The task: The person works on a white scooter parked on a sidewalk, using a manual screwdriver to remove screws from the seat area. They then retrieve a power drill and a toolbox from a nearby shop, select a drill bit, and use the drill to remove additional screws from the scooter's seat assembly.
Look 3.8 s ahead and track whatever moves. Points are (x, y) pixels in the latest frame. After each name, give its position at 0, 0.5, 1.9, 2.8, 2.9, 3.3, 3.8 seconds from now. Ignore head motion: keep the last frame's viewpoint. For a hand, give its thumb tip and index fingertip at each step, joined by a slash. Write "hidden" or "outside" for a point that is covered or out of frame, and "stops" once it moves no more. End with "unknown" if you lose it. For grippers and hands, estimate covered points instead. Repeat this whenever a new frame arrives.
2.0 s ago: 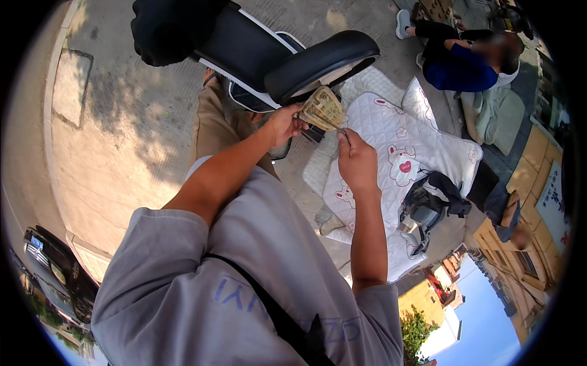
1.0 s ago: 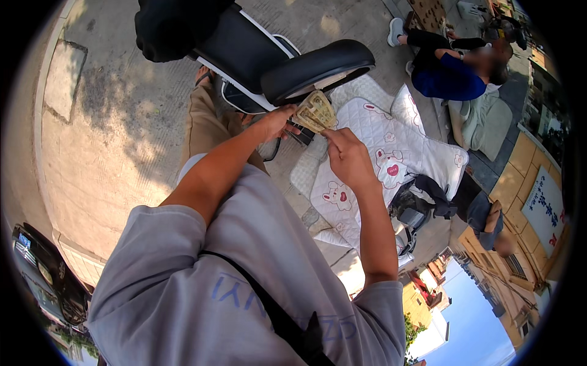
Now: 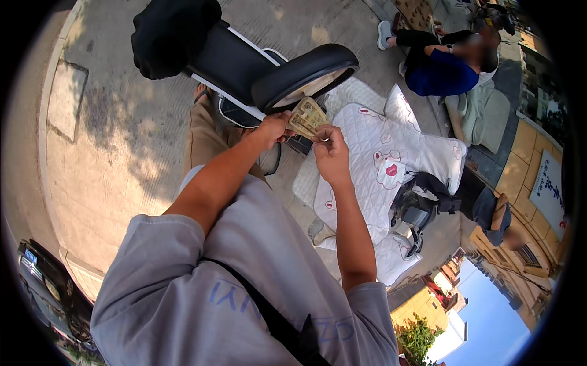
silver hex key: (321, 139) (328, 133) (317, 138) (325, 122) (325, 115) (303, 137) (286, 132)
left hand: (289, 111)/(293, 120) (286, 110)/(289, 119) (294, 97)/(297, 98) (294, 101)/(301, 100) stops
right hand: (316, 143)/(319, 127) (313, 123)/(313, 133) (305, 122)/(310, 131) (322, 120)/(325, 119) (321, 118)/(325, 116) (311, 117)/(306, 117) (301, 115)/(296, 114)

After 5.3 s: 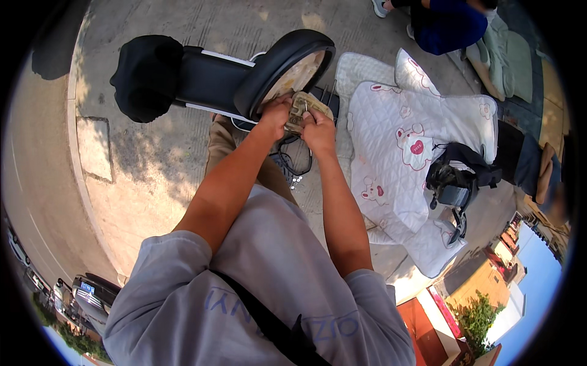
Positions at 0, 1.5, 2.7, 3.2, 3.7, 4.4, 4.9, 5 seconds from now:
silver hex key: (306, 109) (329, 108) (325, 104) (318, 108) hidden hidden hidden hidden
left hand: (289, 98)/(298, 93) (293, 98)/(300, 95) (295, 96)/(303, 93) (295, 98)/(300, 96) (299, 93)/(303, 89) (296, 109)/(299, 102) (301, 89)/(303, 85) (301, 93)/(303, 87)
right hand: (305, 115)/(305, 110) (337, 105)/(331, 107) (325, 106)/(323, 100) (321, 113)/(321, 105) (322, 108)/(316, 99) (316, 96)/(323, 107) (318, 104)/(323, 99) (313, 97)/(319, 82)

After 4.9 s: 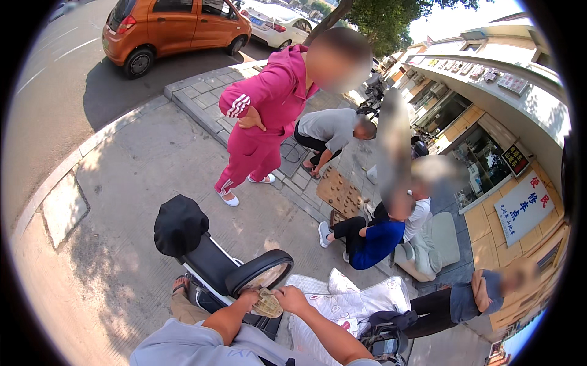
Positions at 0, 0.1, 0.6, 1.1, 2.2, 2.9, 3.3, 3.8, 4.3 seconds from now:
left hand: (257, 290)/(259, 288) (256, 293)/(258, 290) (250, 288)/(254, 288) (241, 291)/(247, 289) (255, 292)/(259, 292) stops
right hand: (276, 294)/(278, 293) (274, 288)/(278, 281) (266, 299)/(265, 294) (260, 293)/(260, 290) (285, 291)/(280, 294) (284, 298)/(284, 294) (283, 300)/(278, 295) (286, 305)/(287, 303) (283, 297)/(282, 296)

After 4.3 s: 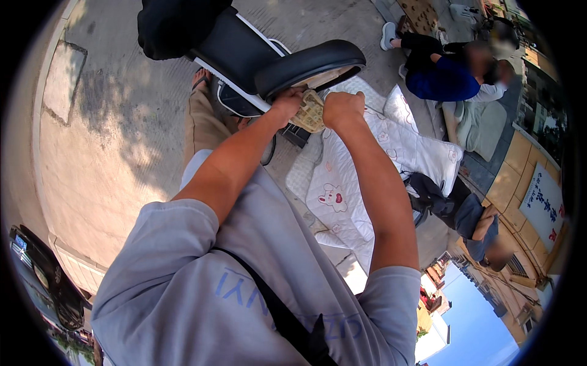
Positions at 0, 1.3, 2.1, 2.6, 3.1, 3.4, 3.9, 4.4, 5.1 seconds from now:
yellowed translucent plastic cover: (310, 112) (310, 112) (310, 112) (310, 112) (310, 112) (310, 112) (301, 115) (308, 137) (282, 177)
silver hex key: hidden (325, 98) (313, 91) (318, 92) (313, 92) (316, 92) (311, 97) (328, 134) (302, 173)
left hand: (300, 94)/(306, 92) (303, 93)/(310, 91) (301, 94)/(307, 90) (300, 95)/(307, 92) (299, 95)/(304, 91) (298, 94)/(305, 92) (302, 96)/(308, 93) (295, 93)/(301, 90) (289, 80)/(285, 82)
right hand: (335, 113)/(334, 109) (322, 107)/(326, 99) (308, 96)/(315, 100) (309, 96)/(316, 103) (309, 96)/(314, 105) (309, 99)/(317, 102) (309, 105)/(318, 101) (322, 133)/(325, 130) (297, 175)/(298, 172)

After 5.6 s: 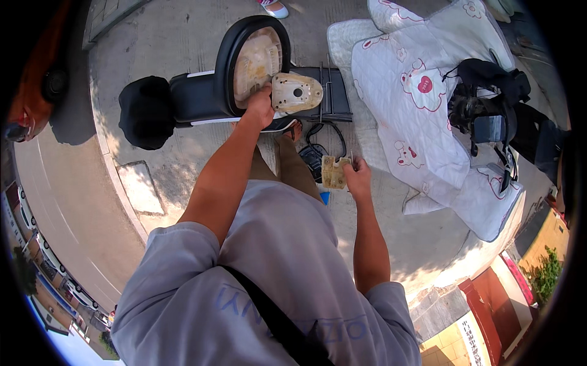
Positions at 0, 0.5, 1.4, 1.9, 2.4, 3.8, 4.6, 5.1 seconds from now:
yellowed translucent plastic cover: (335, 173) (329, 186) (278, 200) (270, 173) hidden (296, 145) stops
silver hex key: (352, 161) (343, 177) (299, 203) (285, 169) (290, 148) (330, 121) stops
dark T-handle socket wrench: (330, 90) (330, 90) (330, 90) (330, 90) (330, 90) (330, 90) (335, 84) (346, 102)
left hand: (267, 82)/(275, 80) (281, 92)/(284, 98) (257, 166)/(261, 155) (239, 178)/(245, 171) (264, 156)/(267, 155) (289, 156)/(296, 151) (291, 142)/(298, 137) (303, 128)/(307, 116)
right hand: (345, 164)/(349, 158) (341, 180)/(345, 175) (291, 198)/(296, 196) (274, 168)/(281, 166) (280, 151)/(288, 146) (344, 128)/(347, 124) (338, 97)/(341, 94) (340, 119)/(344, 116)

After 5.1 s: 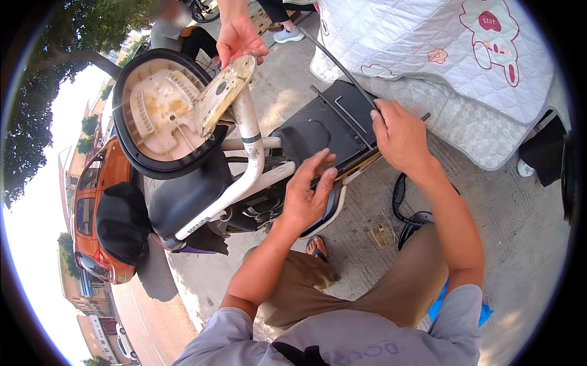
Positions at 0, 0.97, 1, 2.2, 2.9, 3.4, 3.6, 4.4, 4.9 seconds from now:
dark T-handle socket wrench: (347, 73) (312, 105) (312, 105) (315, 100) (324, 100) (343, 114) (342, 117) (358, 123) (347, 120)
dark T-handle socket wrench: (344, 119) (344, 119) (344, 119) (344, 119) (344, 119) (354, 110) (372, 92) (451, 186) (470, 181)
left hand: (334, 174)/(325, 150) (297, 97)/(303, 91) (296, 97)/(303, 92) (297, 93)/(301, 87) (308, 88)/(311, 82) (304, 96)/(317, 89) (299, 99)/(314, 91) (299, 99)/(311, 86) (292, 99)/(308, 85)
right hand: (377, 115)/(379, 105) (356, 135)/(353, 123) (355, 135)/(352, 123) (357, 120)/(352, 116) (415, 120)/(418, 101) (380, 139)/(379, 130) (410, 102)/(404, 106) (486, 200)/(483, 195) (491, 200)/(491, 200)

